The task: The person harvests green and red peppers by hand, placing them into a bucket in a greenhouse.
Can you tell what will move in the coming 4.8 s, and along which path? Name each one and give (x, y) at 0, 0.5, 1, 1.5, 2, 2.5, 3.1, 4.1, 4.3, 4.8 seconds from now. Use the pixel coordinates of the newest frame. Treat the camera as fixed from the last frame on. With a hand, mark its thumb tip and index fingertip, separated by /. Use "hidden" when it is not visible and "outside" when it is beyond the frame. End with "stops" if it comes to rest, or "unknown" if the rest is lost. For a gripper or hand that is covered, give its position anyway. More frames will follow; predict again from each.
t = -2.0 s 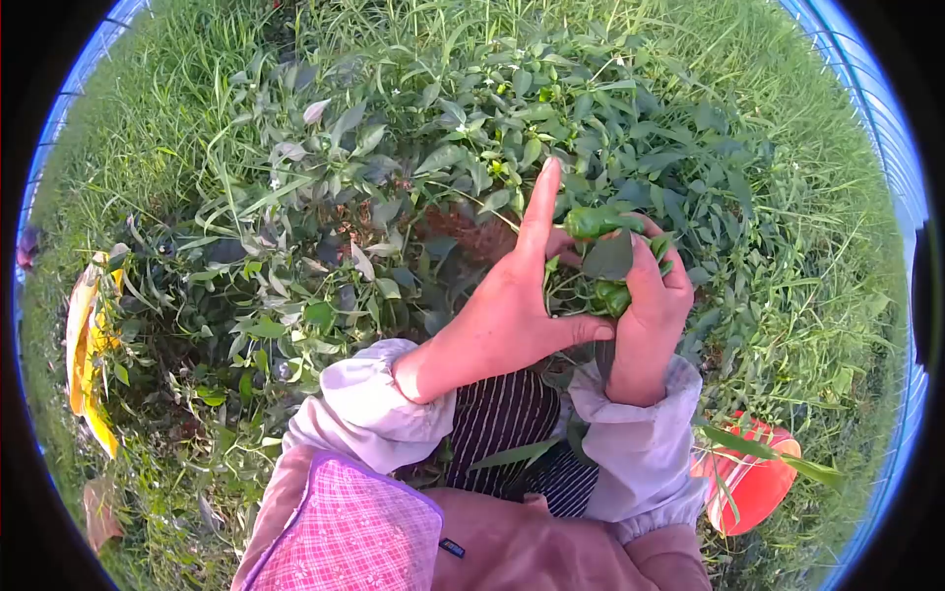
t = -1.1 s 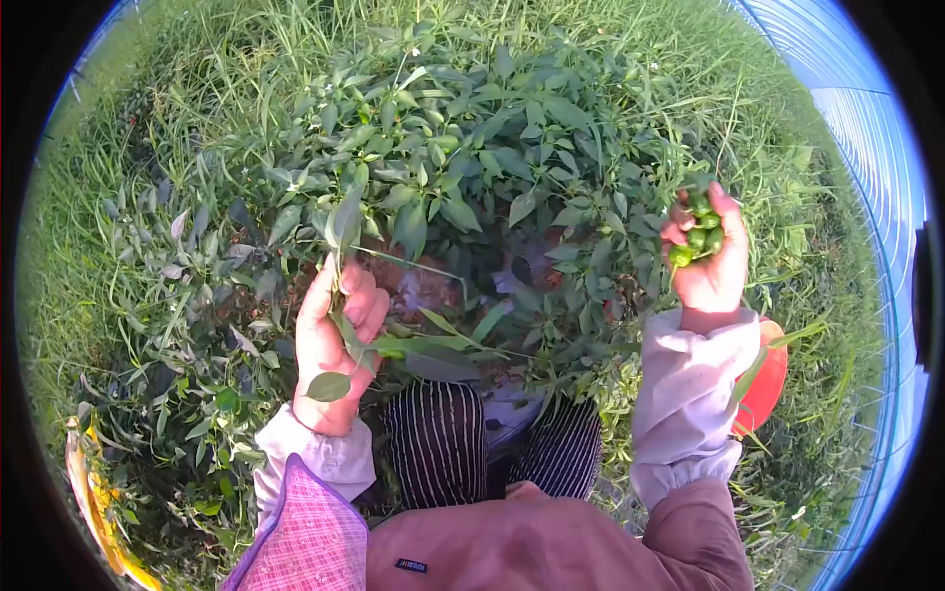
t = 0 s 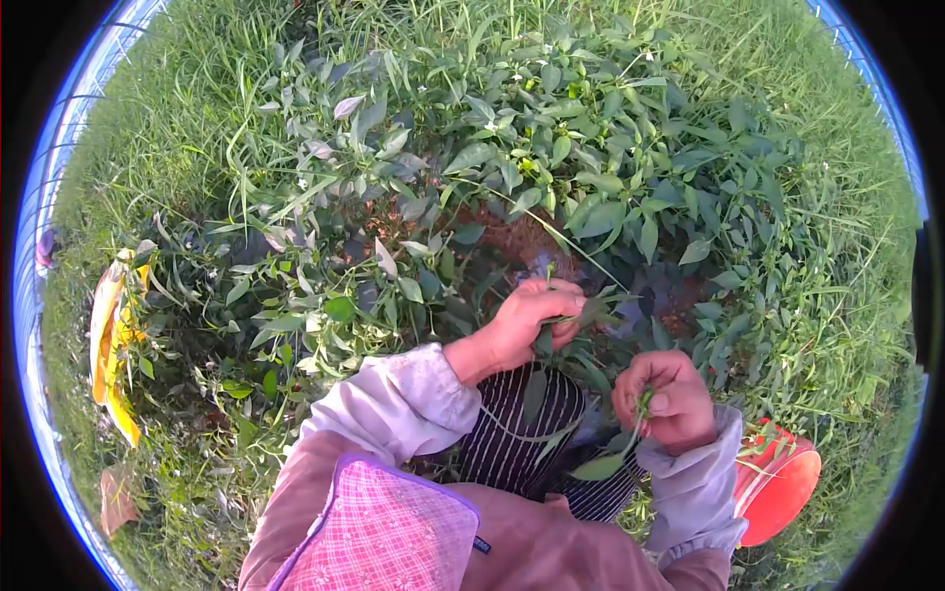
long grass stalk: (613, 451) (584, 357) (565, 328) hidden hidden hidden hidden hidden hidden hidden
leafy pepper plant: (561, 148) (561, 148) (561, 148) (602, 140) (552, 137) (546, 143) (549, 166) (559, 172) stops
left hand: (570, 312)/(556, 323) (556, 232)/(562, 205) (596, 319)/(599, 294) (606, 189)/(601, 167) (489, 178)/(508, 187) (510, 210)/(519, 214) (551, 300)/(555, 294) (547, 245)/(523, 232) (538, 252)/(527, 245) (542, 283)/(540, 274)
right hand: (625, 392)/(624, 384) (618, 343)/(619, 332) (678, 315)/(677, 303) (591, 335)/(586, 336) (596, 239)/(591, 236) (544, 229)/(549, 220) (640, 200)/(634, 187) (555, 273)/(547, 242) (567, 240)/(569, 231) (540, 285)/(553, 276)

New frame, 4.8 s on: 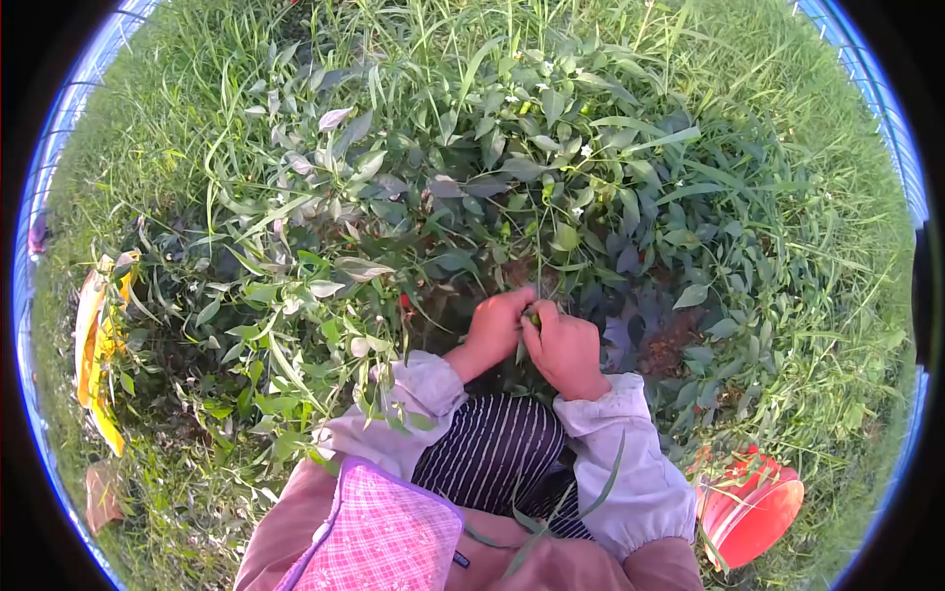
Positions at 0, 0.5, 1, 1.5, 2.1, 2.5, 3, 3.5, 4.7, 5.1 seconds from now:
handful of green peppers: hidden (546, 265) hidden hidden (702, 353) hidden hidden hidden hidden hidden
leafy pepper plant: (549, 214) (544, 213) (546, 214) (584, 284) (605, 336) (599, 335) (600, 309) (561, 219) (569, 241) (559, 220)
left hand: (530, 316)/(529, 306) (543, 335)/(549, 326) (499, 263)/(495, 251) (540, 282)/(551, 260) (556, 303)/(571, 276) (547, 307)/(565, 291) (564, 292)/(577, 281) (480, 181)/(483, 179) (563, 280)/(570, 278) (561, 304)/(563, 287)
right hand: (528, 322)/(542, 313) (542, 260)/(549, 258) (559, 294)/(569, 299) (560, 287)/(560, 273) (714, 319)/(705, 315) (811, 414)/(818, 405) (799, 398)/(811, 382) (559, 369)/(560, 360) (624, 341)/(624, 328) (554, 303)/(556, 281)

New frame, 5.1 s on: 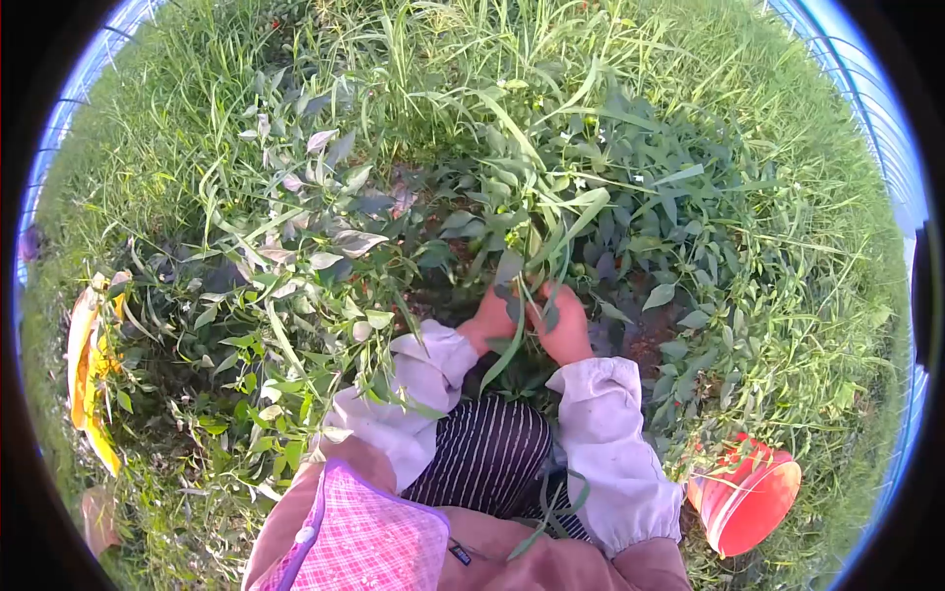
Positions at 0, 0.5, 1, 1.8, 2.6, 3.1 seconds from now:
handful of green peppers: hidden hidden hidden (618, 406) (575, 313) (740, 371)
leafy pepper plant: (532, 229) (601, 321) (604, 327) (599, 335) (553, 287) (572, 295)
left hand: (539, 308)/(540, 292) (566, 348)/(582, 331) (564, 364)/(564, 353) (561, 360)/(561, 349) (532, 300)/(538, 287) (531, 314)/(541, 311)
right hand: (532, 307)/(533, 286) (563, 360)/(572, 332) (641, 369)/(639, 360) (601, 415)/(614, 399) (553, 315)/(567, 295) (743, 373)/(743, 359)

